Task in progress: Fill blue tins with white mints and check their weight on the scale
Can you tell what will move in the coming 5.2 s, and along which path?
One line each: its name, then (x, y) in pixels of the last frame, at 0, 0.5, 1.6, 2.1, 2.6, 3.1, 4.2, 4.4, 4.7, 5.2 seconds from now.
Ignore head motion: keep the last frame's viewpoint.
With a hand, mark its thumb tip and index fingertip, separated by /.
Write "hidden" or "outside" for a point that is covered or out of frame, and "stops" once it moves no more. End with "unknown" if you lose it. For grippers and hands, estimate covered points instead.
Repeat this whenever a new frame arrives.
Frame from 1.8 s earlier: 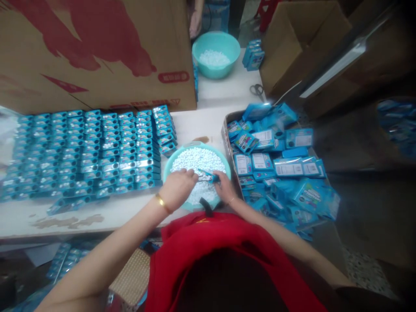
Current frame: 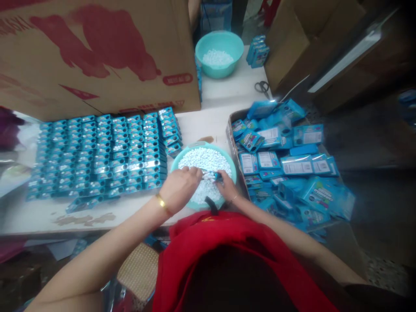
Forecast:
metal scoop: (206, 175) (210, 170) (172, 144) (186, 189) (204, 184) (199, 177) (200, 175) (196, 173) (202, 174) (194, 173)
blue mint tin: (213, 177) (206, 182) (170, 151) stops
blue mint tin: (252, 141) (252, 141) (249, 141) (237, 189) (231, 181) (211, 175) (215, 180) (213, 176) (210, 177) (217, 174)
left hand: (192, 178)/(196, 179) (206, 187)/(204, 176) (170, 152)/(169, 148) (181, 190)/(182, 190) (201, 186)/(200, 184) (191, 181)/(192, 179) (197, 176)/(199, 172) (190, 177)/(192, 174) (196, 180)/(195, 182) (189, 177)/(191, 177)
right hand: (217, 182)/(214, 173) (213, 186)/(211, 177) (247, 145)/(253, 149) (242, 179)/(240, 173) (229, 189)/(233, 178) (217, 181)/(212, 172) (217, 186)/(216, 177) (216, 182)/(215, 173) (217, 182)/(212, 173) (221, 180)/(220, 171)

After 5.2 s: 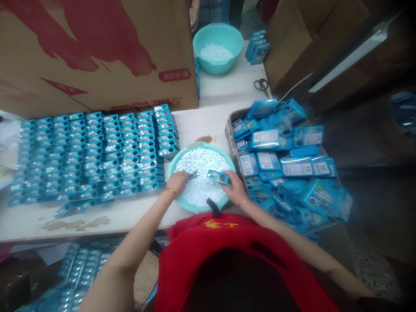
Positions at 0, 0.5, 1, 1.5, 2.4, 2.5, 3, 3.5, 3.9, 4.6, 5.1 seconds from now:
metal scoop: (192, 175) (199, 177) (206, 180) (200, 178) (206, 180) (207, 180) (202, 179) (196, 181) (205, 180) (174, 159) (160, 157)
blue mint tin: (218, 177) (216, 182) (212, 182) (217, 180) (210, 181) (212, 182) (221, 178) (218, 176) (211, 181) (178, 161) (170, 159)
left hand: (188, 179)/(190, 179) (194, 180)/(196, 175) (198, 187)/(198, 189) (196, 181)/(198, 180) (198, 187)/(197, 188) (197, 185)/(197, 187) (201, 184)/(203, 181) (188, 186)/(190, 181) (195, 186)/(196, 190) (169, 169)/(167, 162) (163, 165)/(159, 160)
right hand: (222, 183)/(221, 174) (219, 187)/(218, 178) (217, 186)/(212, 177) (221, 186)/(220, 176) (216, 186)/(211, 177) (217, 186)/(212, 177) (223, 183)/(224, 174) (221, 181)/(220, 172) (217, 185)/(211, 176) (235, 151)/(241, 142) (245, 149)/(243, 141)

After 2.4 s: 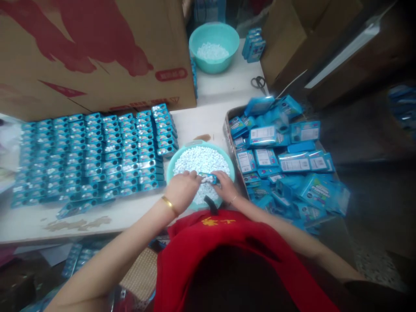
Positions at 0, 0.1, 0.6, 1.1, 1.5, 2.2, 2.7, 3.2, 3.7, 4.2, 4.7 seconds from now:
metal scoop: (203, 177) (205, 177) (201, 177) (194, 178) (202, 176) (172, 157) (158, 156) (151, 152) (166, 154) (172, 153) (197, 177)
blue mint tin: (209, 179) (210, 179) (219, 175) (216, 173) (209, 178) (176, 159) (168, 157) (154, 158) (166, 158) stops
blue mint tin: (266, 158) (266, 158) (266, 158) (266, 158) (266, 158) (266, 158) (266, 158) (266, 158) (266, 158) (278, 152) (281, 159)
cardboard tray of blue tins: (283, 163) (283, 163) (283, 163) (283, 163) (283, 163) (288, 162) (291, 166) (294, 160) stops
teal bowl of white mints: (201, 174) (201, 174) (201, 174) (201, 174) (201, 174) (201, 174) (201, 174) (201, 174) (208, 177) stops
left hand: (196, 183)/(195, 185) (195, 182)/(195, 184) (200, 181)/(202, 179) (186, 183)/(188, 179) (192, 182)/(194, 187) (167, 166)/(165, 160) (161, 163)/(158, 158) (154, 161)/(148, 162) (163, 163)/(159, 162) (173, 161)/(167, 155) (192, 182)/(192, 178)
right hand: (214, 183)/(210, 174) (215, 183)/(211, 174) (221, 180)/(222, 171) (219, 178)/(218, 170) (215, 183)/(209, 173) (233, 149)/(238, 140) (242, 146)/(241, 139) (220, 145)/(223, 134) (232, 157)/(228, 155) (281, 145)/(292, 143) (276, 159)/(288, 149)

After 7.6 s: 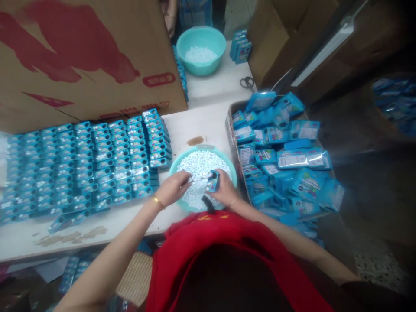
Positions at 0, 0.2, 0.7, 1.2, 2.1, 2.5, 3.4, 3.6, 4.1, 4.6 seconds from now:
metal scoop: (197, 179) (201, 178) (192, 173) (201, 178) (195, 174) (200, 179) (197, 177) (204, 179) (201, 181) (206, 173)
blue mint tin: (213, 182) (210, 182) (219, 179) (217, 182) (217, 178) (217, 182) (221, 179) (222, 181) (215, 183) (212, 181)
left hand: (191, 183)/(192, 180) (194, 184)/(194, 184) (187, 177)/(190, 177) (195, 181)/(196, 177) (191, 178)/(194, 178) (195, 182)/(197, 178) (192, 180)/(195, 180) (203, 184)/(205, 181) (194, 185)/(195, 181) (202, 183)/(199, 179)
right hand: (206, 191)/(214, 170) (205, 189)/(210, 171) (210, 189)/(221, 168) (210, 192)/(219, 172) (208, 187)/(219, 167) (209, 191)/(219, 171) (212, 188)/(224, 168) (212, 191)/(225, 170) (208, 191)/(217, 171) (204, 189)/(215, 169)

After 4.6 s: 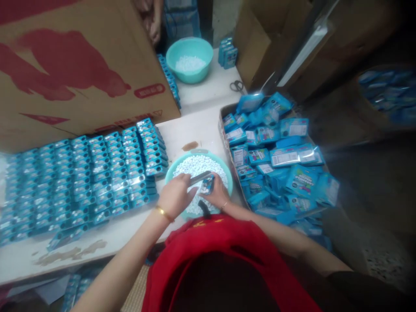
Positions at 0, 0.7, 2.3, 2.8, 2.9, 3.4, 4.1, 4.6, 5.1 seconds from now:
metal scoop: (200, 178) (187, 173) (175, 183) (183, 190) (188, 194) (206, 188) (203, 203) (202, 205) (205, 186)
blue mint tin: (207, 185) (184, 182) (157, 185) hidden hidden hidden hidden hidden hidden
blue mint tin: hidden hidden (224, 228) (214, 218) (212, 216) (229, 216) (217, 204) (212, 203) (227, 206)
left hand: (195, 188)/(193, 185) (181, 187)/(178, 183) (170, 192)/(168, 186) (180, 197)/(176, 190) (181, 196)/(181, 194) (204, 193)/(206, 192) (195, 204)/(197, 200) (191, 205)/(192, 207) (201, 189)/(204, 188)
right hand: (200, 193)/(210, 172) (247, 177)/(240, 167) (243, 240)/(222, 216) unknown

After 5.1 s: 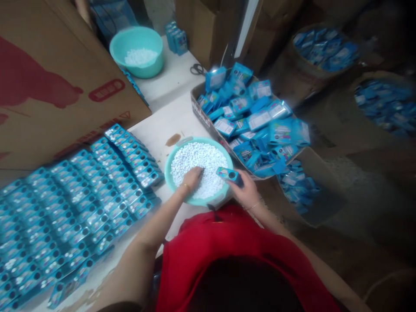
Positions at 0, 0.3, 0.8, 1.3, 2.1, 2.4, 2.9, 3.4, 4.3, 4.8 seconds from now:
metal scoop: (202, 172) (202, 173) (201, 180) (193, 172) (191, 182) (194, 190) (189, 185) (178, 204) (185, 191) (192, 193)
blue mint tin: (229, 176) (229, 175) (207, 182) (222, 176) (204, 182) (202, 188) (206, 187) (196, 208) (207, 199) (203, 197)
left hand: (199, 175)/(201, 173) (196, 176)/(197, 173) (197, 185)/(196, 187) (188, 174)/(190, 175) (185, 186)/(185, 185) (179, 190)/(181, 192) (182, 190)/(183, 187) (171, 204)/(171, 202) (175, 195)/(178, 192) (180, 194)/(182, 193)
right hand: (230, 182)/(232, 171) (229, 181)/(232, 171) (215, 187)/(207, 177) (223, 182)/(226, 172) (207, 187)/(206, 177) (200, 193)/(203, 184) (205, 192)/(211, 183) (196, 212)/(202, 202) (205, 206)/(212, 196) (203, 202)/(206, 193)

